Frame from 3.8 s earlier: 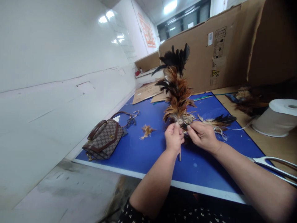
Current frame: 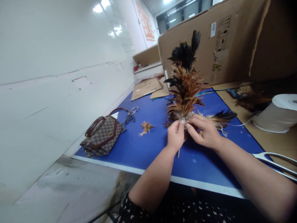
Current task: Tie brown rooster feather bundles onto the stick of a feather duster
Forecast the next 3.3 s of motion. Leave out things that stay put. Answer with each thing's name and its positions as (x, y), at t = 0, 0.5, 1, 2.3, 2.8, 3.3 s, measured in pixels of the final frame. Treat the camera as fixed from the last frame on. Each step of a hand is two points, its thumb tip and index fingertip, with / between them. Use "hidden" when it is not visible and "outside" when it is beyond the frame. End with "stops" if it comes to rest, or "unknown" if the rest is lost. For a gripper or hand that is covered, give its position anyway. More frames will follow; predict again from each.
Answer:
feather duster with brown and black feathers: (186, 92) (192, 91) (198, 94) (194, 89) (196, 89) (187, 94)
right hand: (188, 126)/(187, 126) (190, 121)/(189, 121) (191, 122)/(192, 121) (192, 120)/(193, 120) (191, 119)/(194, 121) (190, 119)/(191, 118)

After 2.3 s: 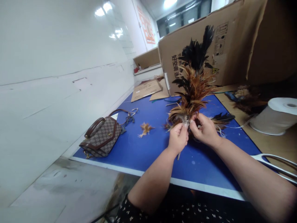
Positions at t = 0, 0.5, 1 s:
feather duster with brown and black feathers: (193, 92) (195, 92) (186, 96)

